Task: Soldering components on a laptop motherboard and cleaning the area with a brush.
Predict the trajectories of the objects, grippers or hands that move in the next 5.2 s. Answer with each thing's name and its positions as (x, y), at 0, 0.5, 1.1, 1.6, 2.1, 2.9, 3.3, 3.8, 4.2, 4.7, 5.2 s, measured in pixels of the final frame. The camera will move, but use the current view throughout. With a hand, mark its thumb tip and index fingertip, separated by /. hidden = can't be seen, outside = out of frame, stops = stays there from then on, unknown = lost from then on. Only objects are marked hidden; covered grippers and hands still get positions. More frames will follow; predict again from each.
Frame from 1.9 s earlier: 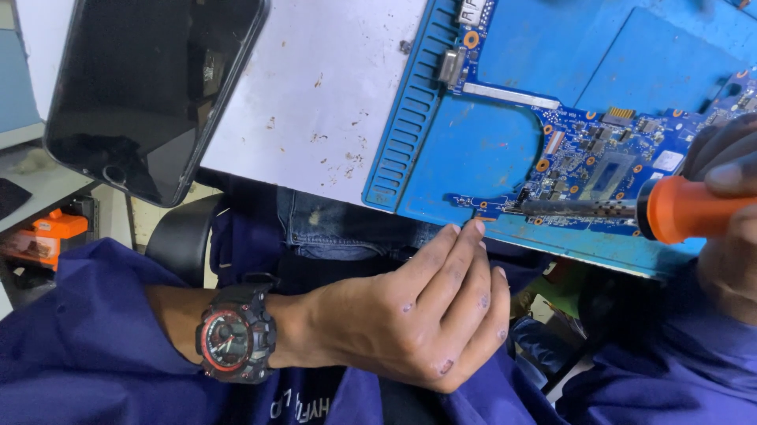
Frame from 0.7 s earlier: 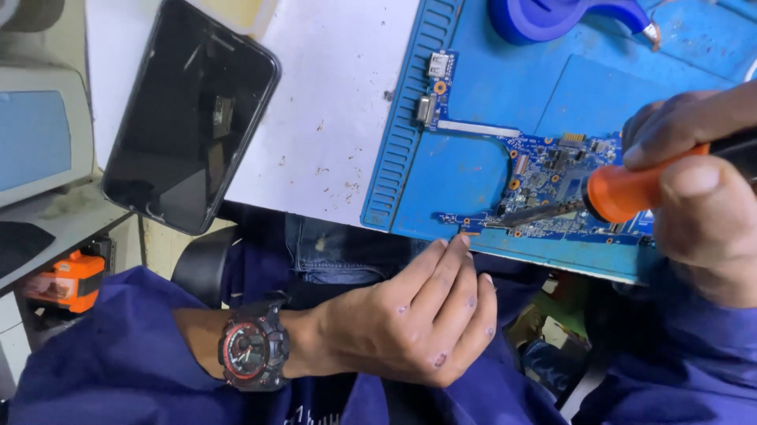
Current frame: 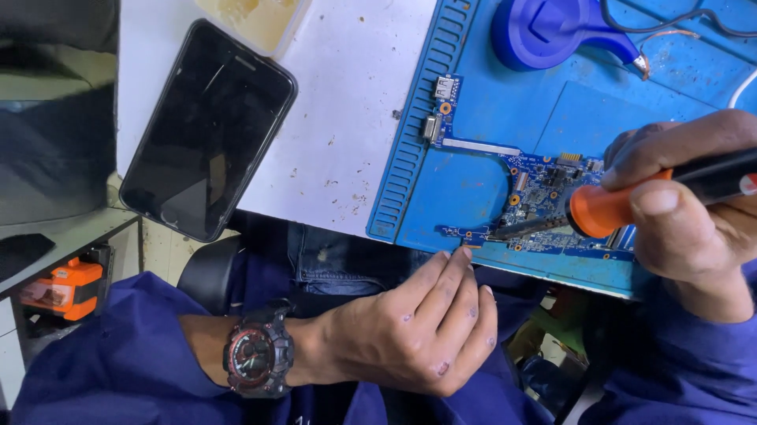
orange and black soldering iron: (591, 211) (588, 209) (589, 210) (589, 214) (586, 214) (598, 219) (601, 221) (603, 220) (601, 223) (604, 227) (616, 231)
right hand: (643, 185)/(629, 170) (640, 188)/(622, 170) (637, 192)/(619, 175) (628, 198)/(612, 184) (621, 197)/(606, 192) (658, 212)/(627, 195) (658, 217)/(629, 197) (658, 212)/(631, 192) (646, 212)/(627, 201) (649, 217)/(629, 204) (668, 225)/(642, 205)

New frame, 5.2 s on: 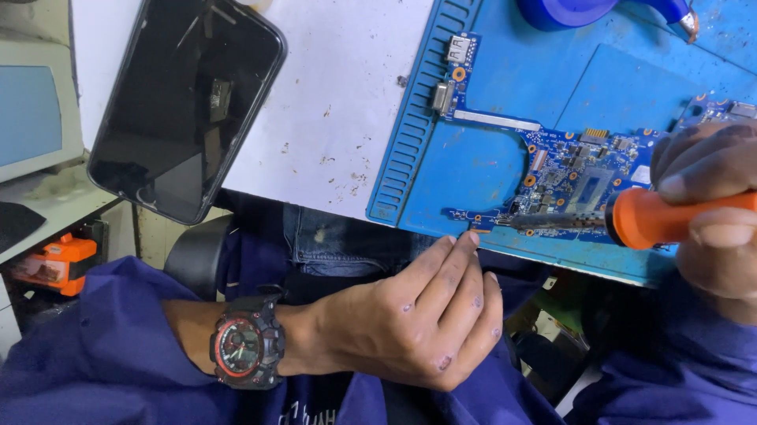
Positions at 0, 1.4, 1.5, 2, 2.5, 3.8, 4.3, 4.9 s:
orange and black soldering iron: (636, 218) (649, 217) (646, 217) (640, 223) (653, 218) (663, 219) (654, 217) (654, 218)
right hand: (697, 215)/(668, 191) (719, 217)/(682, 189) (718, 215)/(678, 190) (708, 214)/(673, 196) (720, 209)/(684, 192) (737, 220)/(695, 192) (725, 213)/(685, 186) (724, 214)/(683, 190)

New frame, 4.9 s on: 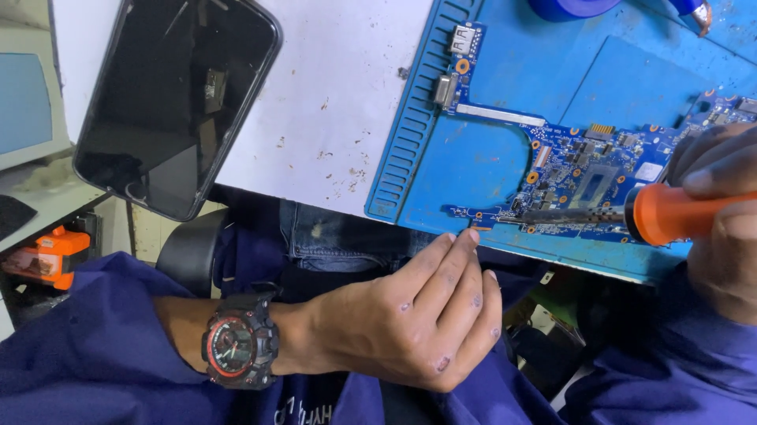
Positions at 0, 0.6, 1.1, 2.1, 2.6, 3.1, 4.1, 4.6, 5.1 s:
right hand: (728, 211)/(686, 186) (730, 210)/(689, 185) (722, 203)/(685, 182) (722, 214)/(689, 193) (712, 214)/(681, 190) (725, 215)/(686, 187) (719, 208)/(686, 191) (704, 203)/(684, 186) (721, 209)/(683, 186)

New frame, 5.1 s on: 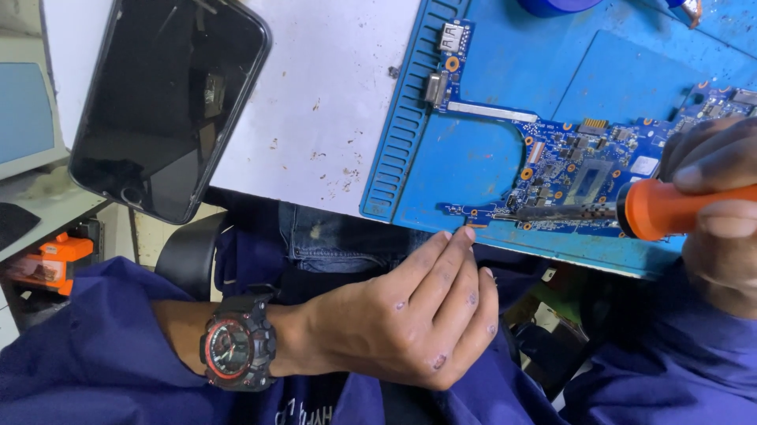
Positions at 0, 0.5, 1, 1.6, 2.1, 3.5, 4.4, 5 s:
orange and black soldering iron: (647, 209) (633, 204) (636, 196) (638, 200) stops
right hand: (718, 198)/(680, 176) (676, 191)/(660, 174) (685, 178)/(672, 165) (707, 181)/(675, 163) (710, 193)/(675, 166) (703, 188)/(672, 169) (712, 188)/(681, 172) (691, 181)/(675, 170)

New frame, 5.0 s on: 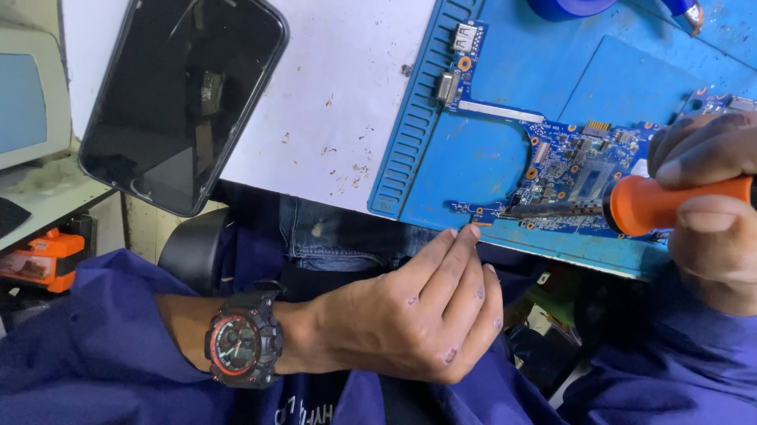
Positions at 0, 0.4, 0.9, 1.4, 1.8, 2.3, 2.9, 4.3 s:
left hand: (498, 303)/(485, 274) (496, 303)/(486, 275) (496, 301)/(486, 274) (492, 302)/(487, 273) (492, 302)/(485, 274) (494, 300)/(484, 274) (488, 304)/(484, 274) (498, 254)/(500, 244)
right hand: (682, 185)/(667, 175) (715, 202)/(679, 178) (689, 185)/(668, 173) (685, 184)/(665, 174) (711, 202)/(672, 173) (688, 187)/(666, 170) (698, 180)/(667, 171) unknown

